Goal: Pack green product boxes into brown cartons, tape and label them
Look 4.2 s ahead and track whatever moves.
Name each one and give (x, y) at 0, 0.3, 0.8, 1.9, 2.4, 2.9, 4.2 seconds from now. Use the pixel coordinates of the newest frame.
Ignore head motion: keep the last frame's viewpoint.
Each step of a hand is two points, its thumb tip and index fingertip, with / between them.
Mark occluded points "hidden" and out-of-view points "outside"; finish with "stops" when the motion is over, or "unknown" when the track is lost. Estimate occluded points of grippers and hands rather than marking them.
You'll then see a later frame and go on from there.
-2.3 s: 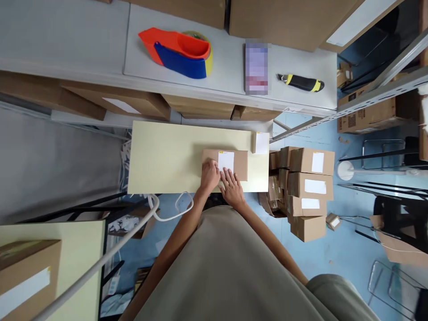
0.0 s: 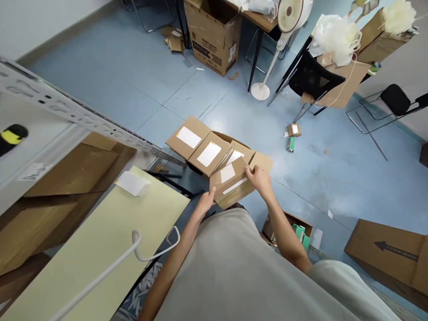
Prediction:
sealed brown carton with white label: (231, 181) (236, 164) (236, 164) (242, 161) stops
left hand: (214, 187)/(218, 195) (233, 183)/(231, 182) (231, 176)/(229, 178) (146, 272)/(151, 258) outside outside (296, 297)/(294, 293)
right hand: (245, 167)/(250, 174) (251, 153)/(249, 150) (251, 153)/(249, 148) (156, 243)/(158, 226) outside outside (301, 319)/(296, 312)

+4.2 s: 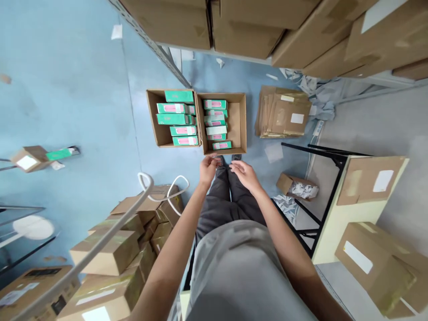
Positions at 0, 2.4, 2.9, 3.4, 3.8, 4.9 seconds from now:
green product box: (217, 130) (219, 125) (233, 165) (278, 237) outside outside
left hand: (216, 160)/(216, 155) (212, 130)/(209, 127) (220, 168)/(218, 166) unknown
right hand: (228, 166)/(229, 164) (230, 126)/(231, 127) (247, 164)/(246, 166) (289, 233)/(280, 226) (295, 314)/(289, 301) outside

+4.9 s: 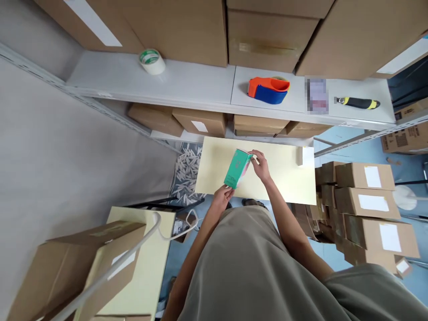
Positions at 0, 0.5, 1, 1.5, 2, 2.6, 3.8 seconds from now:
green product box: (238, 169) (237, 171) (240, 169) (244, 166) stops
left hand: (231, 188)/(229, 184) (228, 187)/(230, 186) (225, 179)/(231, 184) (238, 182)/(234, 181) (242, 181)/(239, 180) (242, 182)/(238, 182) (239, 181)/(237, 182)
right hand: (251, 156)/(248, 153) (245, 156)/(241, 154) (246, 152)/(244, 151) (256, 146)/(250, 149) (258, 149)/(256, 149) (258, 149)/(254, 150) (255, 152)/(253, 151)

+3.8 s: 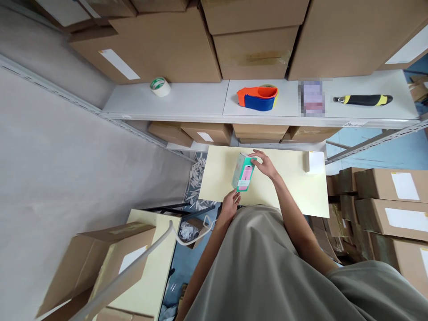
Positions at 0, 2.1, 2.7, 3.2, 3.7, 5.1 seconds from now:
green product box: (243, 173) (241, 175) (242, 170) (242, 176) (248, 180) (212, 163)
left hand: (237, 188)/(235, 190) (238, 182)/(237, 184) (231, 188)/(227, 188) (236, 160)/(224, 151) (241, 172)/(234, 170) (214, 173)/(208, 170)
right hand: (249, 159)/(248, 158) (241, 188)/(240, 182) (255, 153)/(256, 157) (252, 171)/(252, 184) (260, 174)/(258, 186) (212, 155)/(214, 148)

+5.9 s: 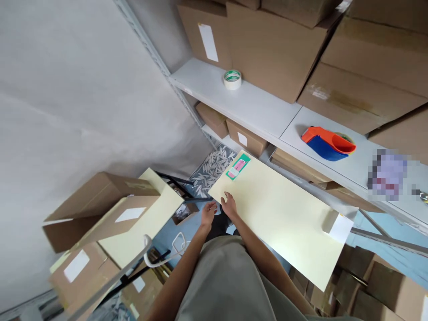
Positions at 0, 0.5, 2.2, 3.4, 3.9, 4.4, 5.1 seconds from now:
foldable brown carton with old tape: (84, 275) (84, 275) outside (159, 209) (281, 234) (269, 214) (265, 211)
left hand: (218, 202)/(215, 203) (199, 206)/(198, 208) (99, 298)/(97, 301) (145, 226)/(151, 207) (239, 203)/(239, 193) unknown
right hand: (222, 198)/(222, 192) (205, 203)/(205, 198) (122, 273)/(127, 270) (243, 247)/(257, 226) (310, 254)/(311, 251) (296, 237)/(297, 231) (308, 237)/(298, 224)

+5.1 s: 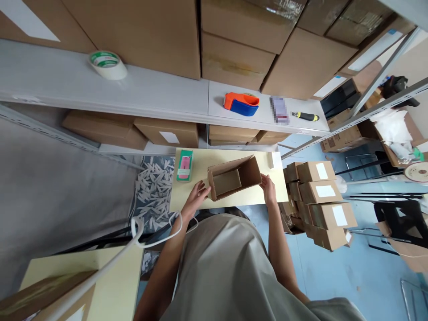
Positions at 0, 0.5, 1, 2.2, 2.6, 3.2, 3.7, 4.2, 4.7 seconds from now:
foldable brown carton with old tape: (234, 177) (232, 176) (232, 174) (231, 174) (232, 177) (231, 178) (234, 179) (229, 172) (227, 172)
left hand: (210, 186)/(204, 179) (217, 183)/(211, 178) (216, 178)/(206, 174) (213, 179)/(209, 166) (213, 177)/(207, 175) (210, 176)/(215, 172) (213, 175)/(218, 171) (210, 165)/(214, 166) (210, 165)/(203, 163)
right hand: (267, 174)/(257, 173) (251, 172)/(247, 170) (253, 170)/(250, 168) (251, 169)/(250, 156) (249, 168)/(250, 162) (252, 165)/(240, 168) (254, 168)/(240, 174) (250, 161)/(239, 163) (245, 162)/(242, 162)

